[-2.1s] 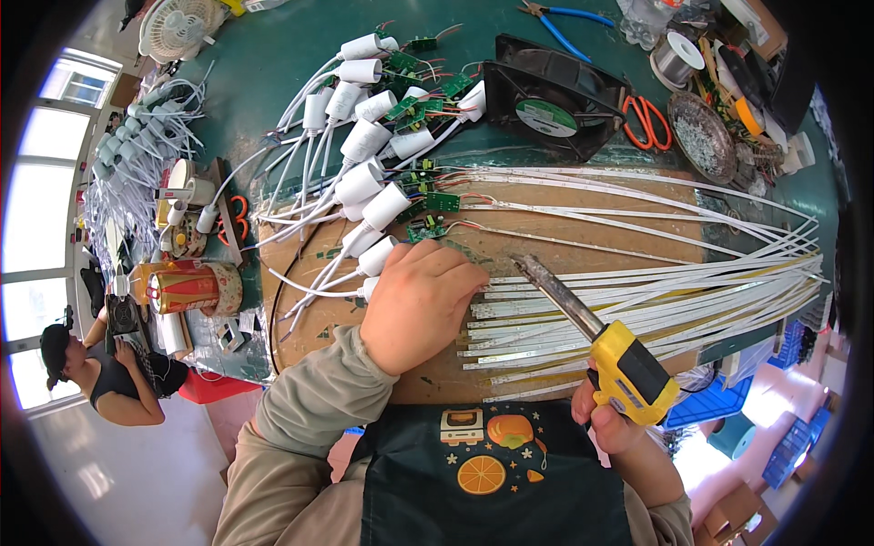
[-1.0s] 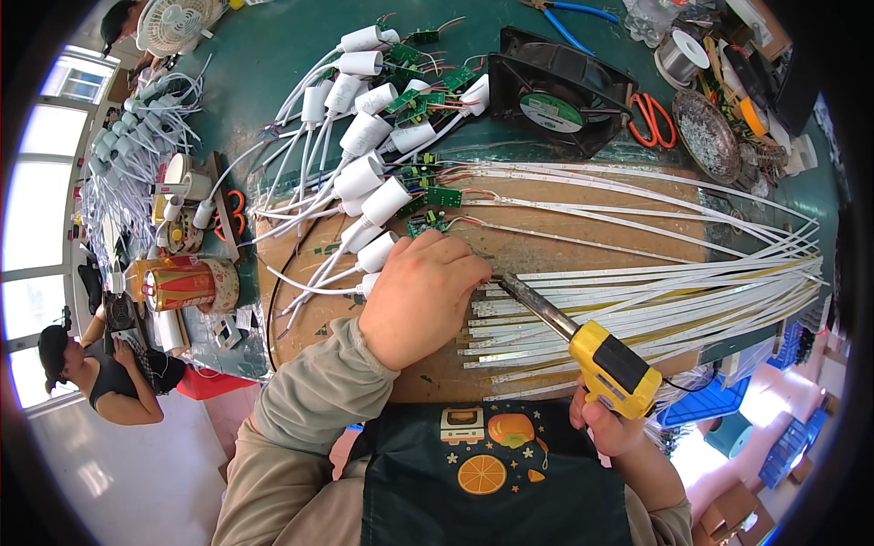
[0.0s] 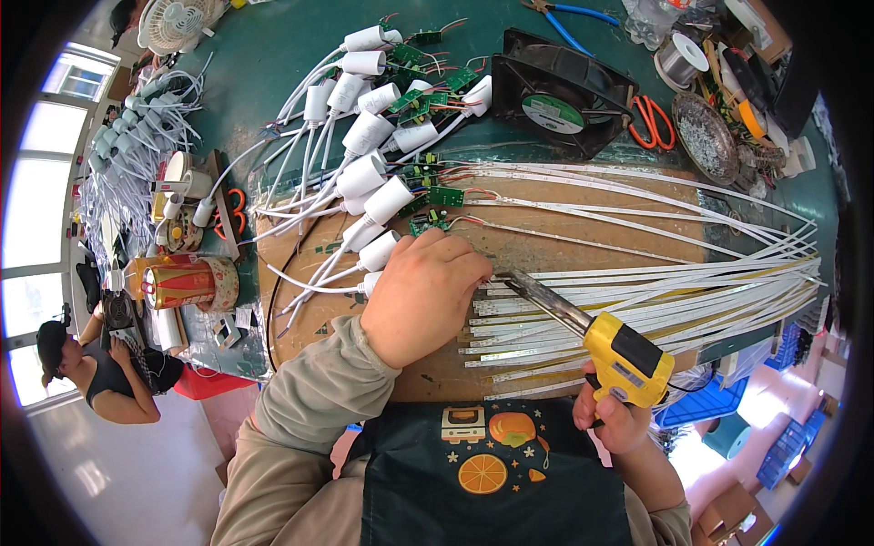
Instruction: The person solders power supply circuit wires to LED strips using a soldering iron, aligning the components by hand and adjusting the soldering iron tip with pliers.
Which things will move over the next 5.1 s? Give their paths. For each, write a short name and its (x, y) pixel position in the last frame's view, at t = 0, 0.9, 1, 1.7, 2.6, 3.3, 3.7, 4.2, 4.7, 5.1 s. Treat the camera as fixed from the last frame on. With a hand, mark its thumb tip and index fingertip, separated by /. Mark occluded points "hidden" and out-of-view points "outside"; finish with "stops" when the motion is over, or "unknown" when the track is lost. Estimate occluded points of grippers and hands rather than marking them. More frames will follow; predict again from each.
yellow soldering gun: (617, 352) (619, 354) (619, 354) (618, 354) (614, 355) (618, 356) (621, 354) (651, 315) (640, 343) (619, 360)
right hand: (595, 405)/(590, 356) (598, 407)/(590, 363) (598, 407)/(589, 364) (602, 398)/(592, 360) (596, 405)/(585, 365) (599, 405)/(588, 361) (601, 405)/(593, 359) (663, 350)/(619, 338) (628, 393)/(601, 355) (600, 410)/(590, 363)

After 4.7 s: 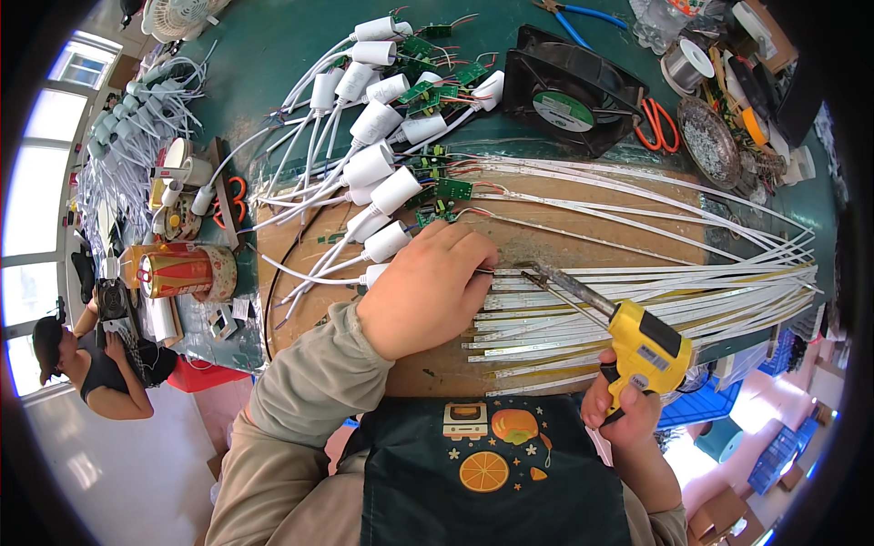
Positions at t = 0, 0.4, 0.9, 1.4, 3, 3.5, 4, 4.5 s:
yellow soldering gun: (642, 341) (621, 358) (614, 360) (612, 359) (615, 362) (626, 362) (636, 353) (641, 360)
right hand: (629, 391)/(602, 353) (601, 408)/(591, 360) (595, 408)/(585, 362) (591, 407)/(584, 363) (590, 410)/(584, 363) (599, 411)/(590, 363) (610, 405)/(599, 349) (613, 410)/(603, 349)

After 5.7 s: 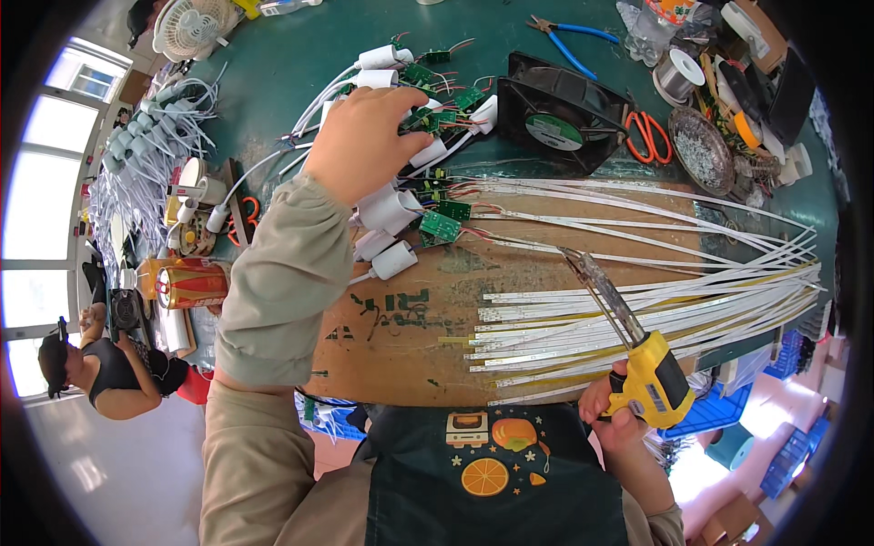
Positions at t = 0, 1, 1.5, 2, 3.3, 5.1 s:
yellow soldering gun: (650, 374) (649, 372) (650, 370) (646, 370) (600, 384) (607, 368)
left hand: (421, 134)/(417, 99) (371, 246)/(393, 208) (454, 337)/(458, 313) (453, 316)/(456, 311) (458, 318)/(476, 300) (458, 318)/(477, 300)
right hand: (621, 419)/(614, 356) (618, 420)/(612, 357) (619, 416)/(611, 356) (617, 416)/(610, 355) (571, 437)/(574, 387) (591, 416)/(580, 371)

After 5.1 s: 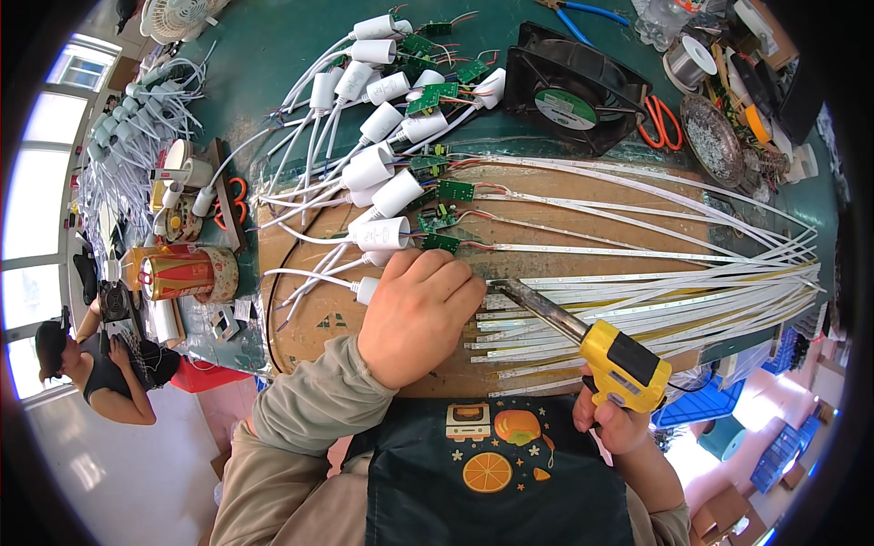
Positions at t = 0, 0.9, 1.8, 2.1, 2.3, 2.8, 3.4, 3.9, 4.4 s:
yellow soldering gun: (613, 360) (616, 359) (768, 236) (768, 235) (769, 234) (763, 231) (748, 240) (753, 268) (739, 259)
right hand: (596, 411)/(584, 362) (602, 409)/(587, 361) (765, 248)/(748, 244) (762, 248)/(745, 247) (762, 249)/(743, 237) (750, 248)/(737, 238) (723, 267)/(734, 261) (734, 303)/(762, 270) (731, 295)/(755, 257)

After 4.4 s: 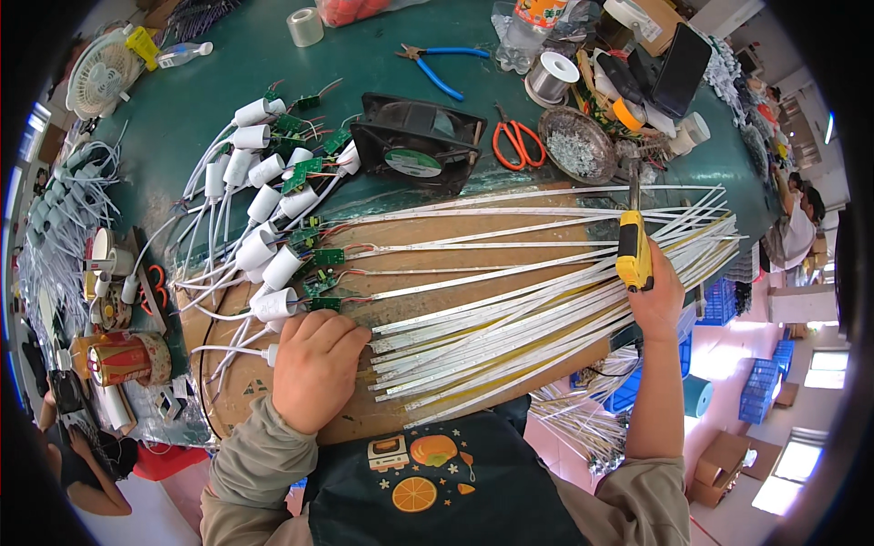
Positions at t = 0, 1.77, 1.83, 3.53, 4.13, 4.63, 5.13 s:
yellow soldering gun: (632, 243) (522, 363) (522, 362) (674, 242) (676, 242) (683, 230) (677, 223)
right hand: (632, 277)/(648, 236) (513, 412)/(498, 375) (513, 411)/(498, 375) (680, 249)/(658, 236) (680, 250)/(660, 237) (666, 243)/(660, 235) (658, 238)/(655, 235)

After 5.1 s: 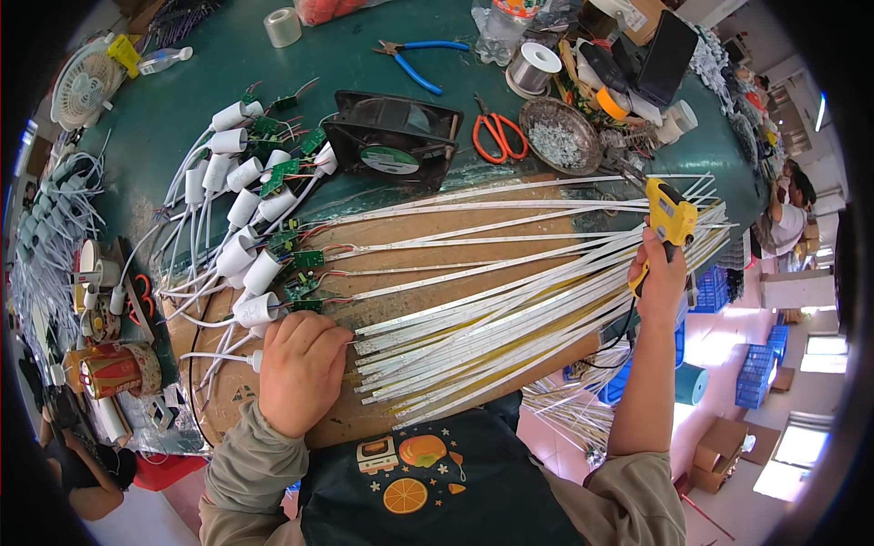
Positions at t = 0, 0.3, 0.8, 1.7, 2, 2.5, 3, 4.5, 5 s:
yellow soldering gun: (668, 213) (668, 213) (695, 238) (578, 305) (521, 352) (515, 365) (511, 370) (510, 368) (503, 365)
right hand: (648, 229)/(645, 225) (650, 229)/(647, 224) (691, 261)/(666, 243) (580, 357)/(541, 322) (512, 405)/(494, 360) (500, 421)/(490, 373) (501, 419)/(500, 410) (502, 415)/(495, 389) (494, 416)/(485, 381)

